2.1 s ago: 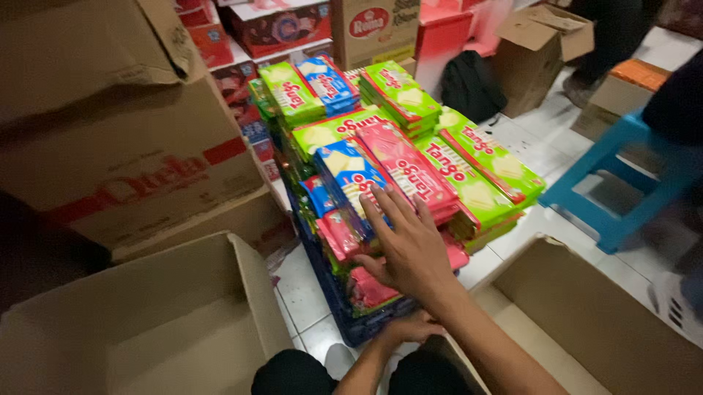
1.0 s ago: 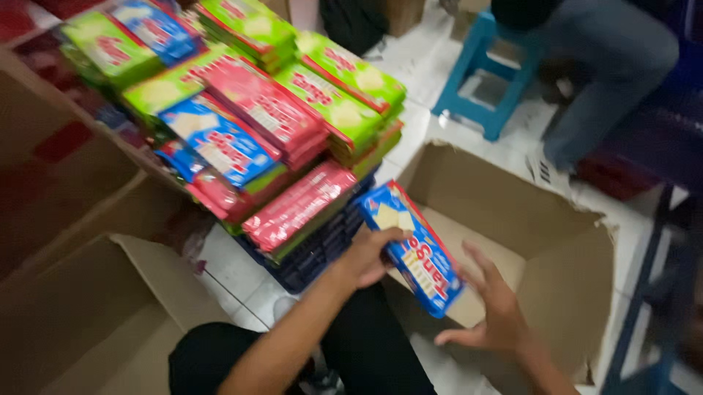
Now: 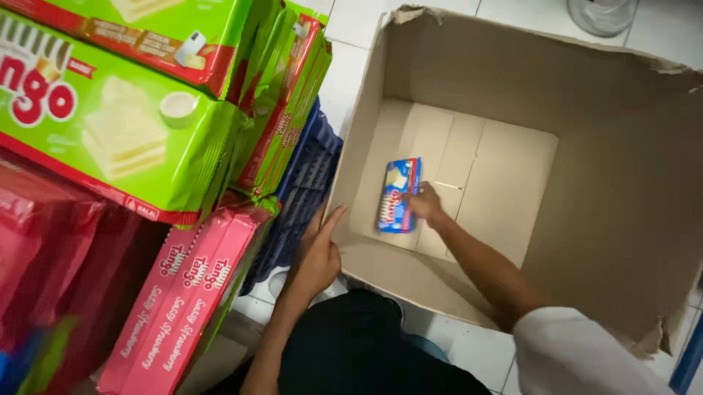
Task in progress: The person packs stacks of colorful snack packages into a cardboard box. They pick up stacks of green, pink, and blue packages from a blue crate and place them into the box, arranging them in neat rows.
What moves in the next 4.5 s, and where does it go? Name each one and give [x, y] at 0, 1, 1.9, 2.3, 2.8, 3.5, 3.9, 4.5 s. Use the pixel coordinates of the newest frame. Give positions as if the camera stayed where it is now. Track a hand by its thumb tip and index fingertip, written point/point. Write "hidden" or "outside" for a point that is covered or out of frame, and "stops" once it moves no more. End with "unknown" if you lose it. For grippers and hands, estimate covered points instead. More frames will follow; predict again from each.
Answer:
blue Tango wafer pack: [399, 195] [367, 203] [357, 195] [355, 182] stops
blue Tango wafer pack: outside outside outside outside outside outside outside [393, 167]
left hand: [330, 245]/[345, 205] [327, 251]/[346, 208] [328, 251]/[345, 211] [323, 255]/[331, 223] [295, 316]/[306, 310] outside/[268, 375] outside [394, 192]/[383, 161]
right hand: [401, 194]/[413, 187] [352, 217]/[379, 192] [353, 218]/[364, 202] [364, 222]/[360, 212] outside outside outside [554, 314]/[569, 290]

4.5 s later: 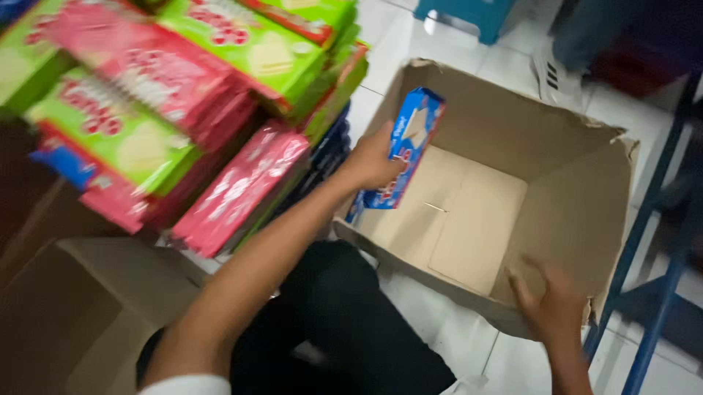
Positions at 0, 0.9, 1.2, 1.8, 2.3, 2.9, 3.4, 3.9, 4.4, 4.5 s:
blue Tango wafer pack: [403, 148] [375, 191] [374, 192] [378, 183] [373, 187] [365, 193] stops
green Tango wafer pack: [113, 129] [113, 129] [113, 129] [113, 129] [113, 129] [116, 123] [143, 204] [287, 280] [416, 185] [411, 185]
left hand: [402, 163]/[397, 142] [373, 207]/[376, 201] [374, 200]/[367, 201] [374, 215]/[377, 192] [416, 191]/[403, 178] [202, 198]/[146, 145] [169, 277]/[165, 250] outside [337, 219]/[341, 200] [340, 218]/[346, 197]
right hand: [511, 275]/[523, 260] [486, 274]/[492, 267] [488, 274]/[493, 265] [488, 271]/[493, 264] [474, 272]/[487, 265] [411, 254]/[419, 217] [333, 269]/[324, 244] [297, 272]/[284, 226] [413, 188]/[436, 154] [406, 187]/[418, 155]

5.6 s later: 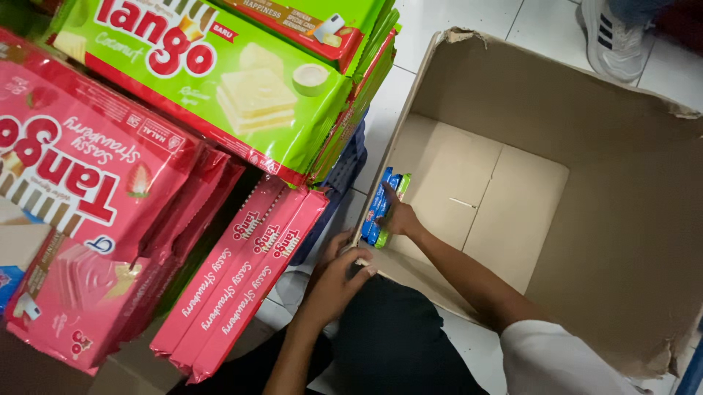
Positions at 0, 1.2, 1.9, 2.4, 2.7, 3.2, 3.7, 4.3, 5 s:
stack of pink Tango wafer packs: [88, 176] [88, 176] outside outside hidden [546, 385] [494, 207] [426, 208] [414, 213]
left hand: [373, 267]/[372, 257] outside/[334, 394] [234, 201]/[126, 87] outside unknown
right hand: [374, 220]/[384, 182] [397, 313]/[389, 279] [321, 366]/[326, 341] [334, 343]/[332, 330] outside/[329, 352] outside/[595, 240] [498, 208]/[529, 161] [408, 207]/[437, 178] [400, 227]/[420, 191]

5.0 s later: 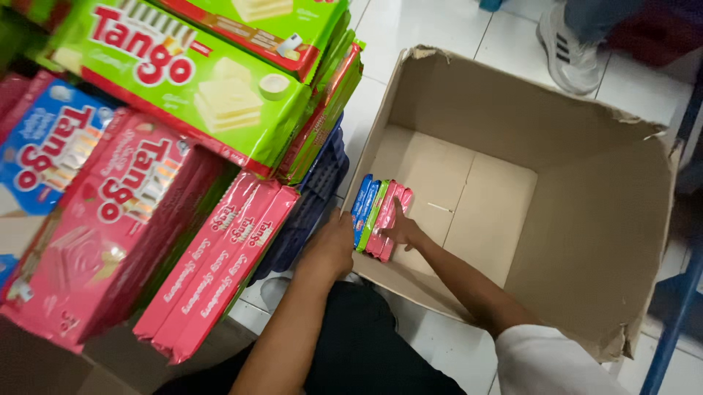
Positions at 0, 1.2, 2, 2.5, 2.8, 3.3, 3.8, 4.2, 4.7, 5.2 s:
green Tango wafer pack: outside outside outside outside hidden [584, 230] [499, 220] [442, 208] [410, 220] [410, 223]
left hand: [340, 255]/[344, 222] outside/[83, 390] outside outside outside [471, 344]/[435, 249] [364, 250]/[360, 230] [366, 254]/[359, 230] [372, 253]/[357, 235] [372, 252]/[358, 233]
right hand: [376, 234]/[395, 200] [217, 268]/[215, 256] [205, 239]/[212, 239] [192, 258]/[200, 252] outside/[91, 209] [561, 219]/[585, 162] [474, 218]/[521, 181] [425, 215]/[458, 189] [398, 234]/[419, 207] [392, 241]/[415, 212]

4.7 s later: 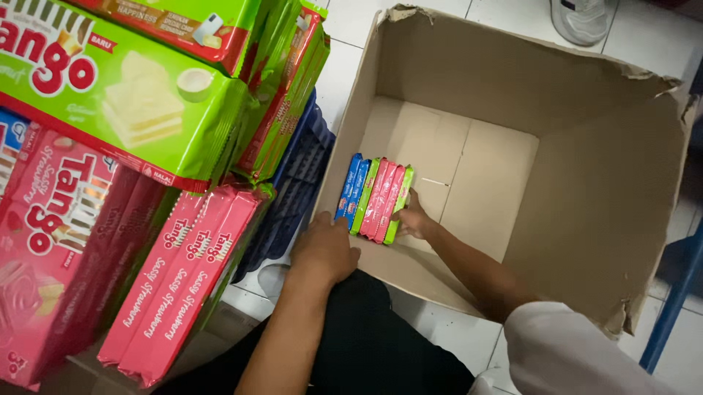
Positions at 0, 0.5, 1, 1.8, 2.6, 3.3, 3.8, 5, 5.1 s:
green Tango wafer pack: outside outside outside outside outside outside [495, 186] [407, 203] [408, 203]
left hand: [355, 250]/[340, 230] [354, 249]/[341, 228] [348, 242]/[341, 225] outside outside outside [361, 254]/[351, 213] [334, 238]/[331, 203] [334, 238]/[331, 204]
right hand: [389, 218]/[411, 188] [383, 226]/[407, 193] [398, 210]/[400, 199] [78, 301]/[65, 291] [121, 283]/[124, 275] outside/[12, 257] [501, 187]/[596, 88] [382, 191]/[409, 185] [385, 197]/[413, 183]

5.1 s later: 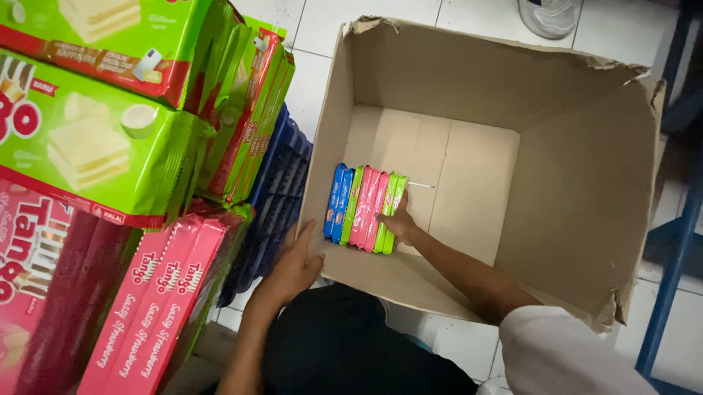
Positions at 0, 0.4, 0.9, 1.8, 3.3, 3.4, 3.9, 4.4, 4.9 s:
green Tango wafer pack: [395, 214] [395, 216] [392, 228] [392, 228] hidden hidden hidden hidden hidden
left hand: [322, 259]/[316, 224] [322, 259]/[316, 221] [323, 258]/[317, 224] [323, 251]/[315, 216] outside outside outside outside unknown
right hand: [372, 211]/[400, 193] [370, 216]/[402, 191] [365, 212]/[376, 164] [357, 196]/[364, 155] outside outside outside outside unknown

